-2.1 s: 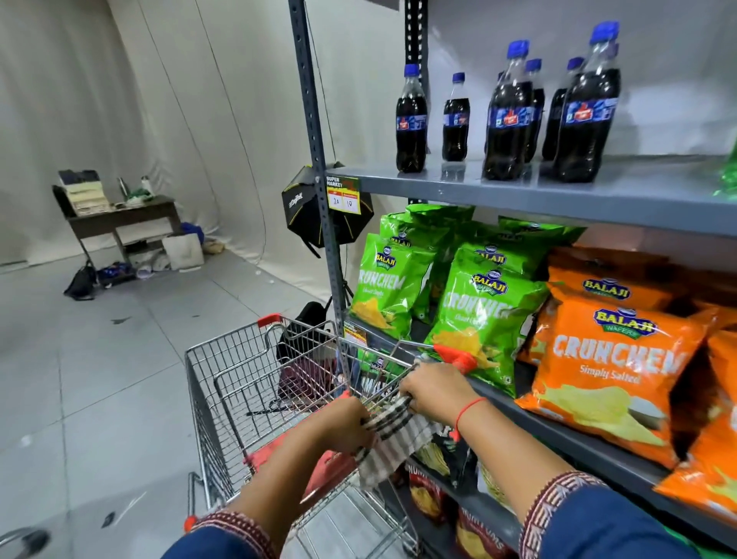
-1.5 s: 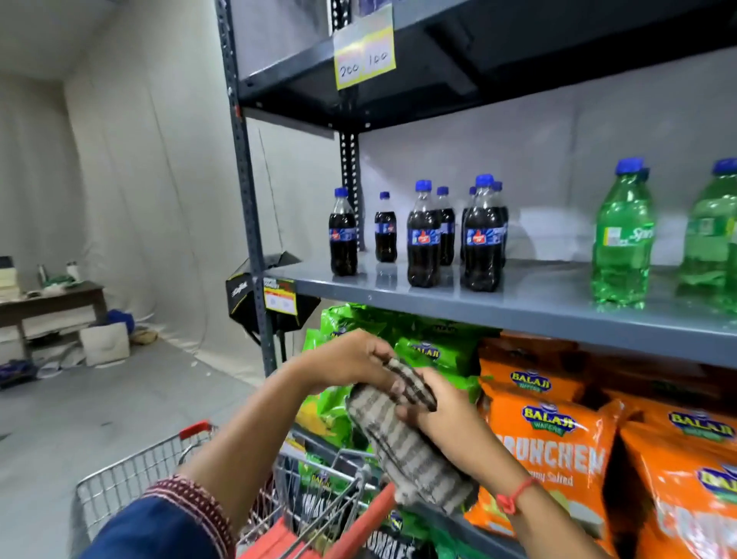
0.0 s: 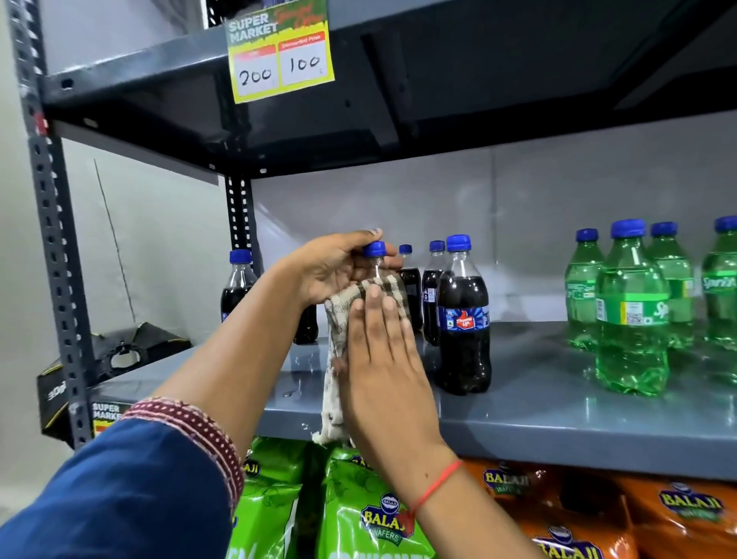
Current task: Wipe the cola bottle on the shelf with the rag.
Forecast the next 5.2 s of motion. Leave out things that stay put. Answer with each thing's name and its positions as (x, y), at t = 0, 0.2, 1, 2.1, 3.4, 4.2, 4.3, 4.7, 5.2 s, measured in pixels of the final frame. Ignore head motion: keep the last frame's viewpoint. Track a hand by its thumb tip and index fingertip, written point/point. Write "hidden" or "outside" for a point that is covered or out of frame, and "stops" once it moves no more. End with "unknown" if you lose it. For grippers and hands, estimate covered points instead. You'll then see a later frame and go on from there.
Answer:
checkered rag: (343, 352) (339, 354) (346, 348) (356, 369) (410, 364) (450, 348) (446, 344) (442, 358) (445, 353)
left hand: (382, 237)/(398, 256) (382, 235)/(396, 254) (383, 237)/(399, 254) (386, 239)/(410, 239) (380, 227)/(388, 215) (476, 228)/(493, 240) (478, 228)/(494, 240) (478, 229)/(492, 241) (481, 224)/(493, 240)
right hand: (341, 373)/(367, 303) (343, 367)/(366, 299) (347, 361)/(386, 300) (355, 398)/(380, 327) (444, 421)/(444, 334) (445, 371)/(460, 314) (439, 363)/(456, 307) (446, 360)/(437, 318) (455, 351)/(445, 298)

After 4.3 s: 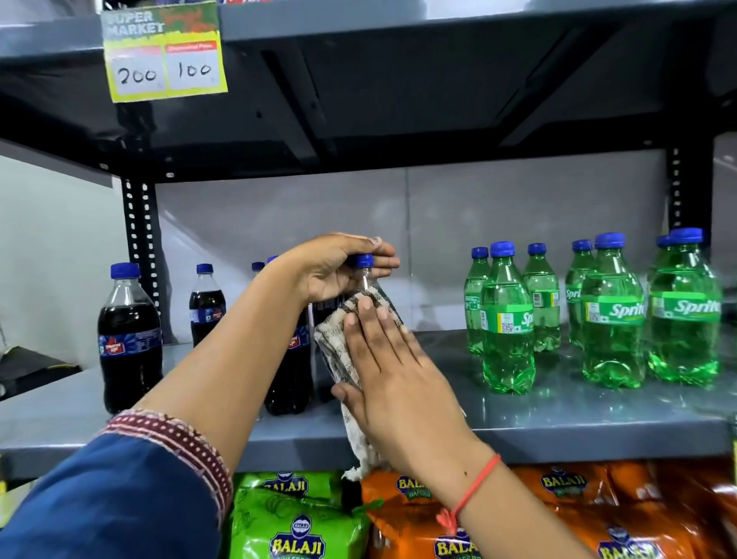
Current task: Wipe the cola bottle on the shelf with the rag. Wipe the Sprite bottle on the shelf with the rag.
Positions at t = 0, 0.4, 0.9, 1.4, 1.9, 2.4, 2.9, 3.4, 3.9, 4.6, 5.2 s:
checkered rag: (343, 360) (341, 372) (344, 368) (338, 369) (341, 369) (349, 391) (447, 391) (504, 330) (490, 331) (486, 337) (484, 344)
left hand: (380, 246)/(395, 257) (380, 247)/(394, 258) (382, 242)/(395, 256) (382, 242)/(396, 256) (381, 243)/(396, 255) (381, 245)/(395, 255) (424, 202)/(413, 233) (519, 233)/(529, 240) (515, 238)/(530, 246) stops
right hand: (339, 378)/(359, 322) (345, 375)/(341, 333) (355, 365)/(348, 313) (359, 384)/(339, 342) (376, 395)/(342, 344) (361, 404)/(335, 377) (484, 432)/(437, 414) (516, 348)/(509, 327) (511, 350)/(493, 303) (504, 348)/(488, 304) (527, 389)/(489, 342)

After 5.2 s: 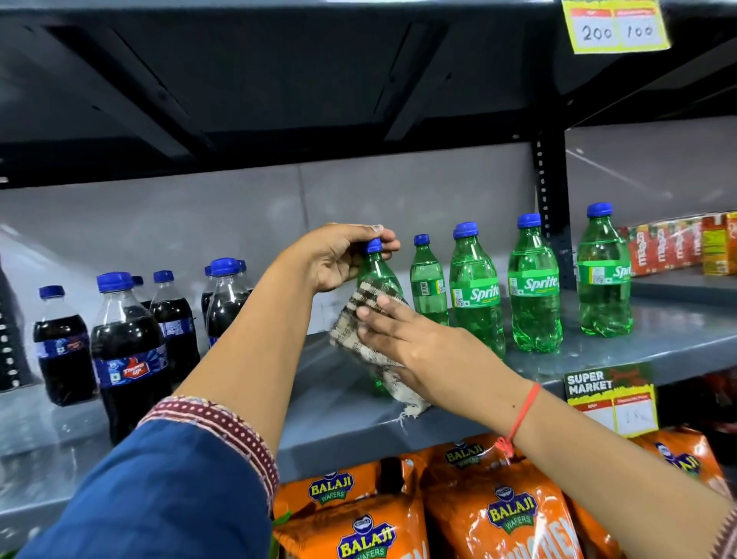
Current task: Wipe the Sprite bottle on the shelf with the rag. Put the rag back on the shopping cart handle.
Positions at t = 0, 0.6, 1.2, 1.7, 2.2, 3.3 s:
checkered rag: (363, 340) (471, 426) (378, 548) outside hidden hidden
left hand: (383, 232)/(396, 237) (387, 214)/(392, 208) (298, 448)/(319, 455) outside unknown
right hand: (405, 379)/(366, 338) (455, 389)/(398, 373) (362, 557)/(315, 480) outside outside outside

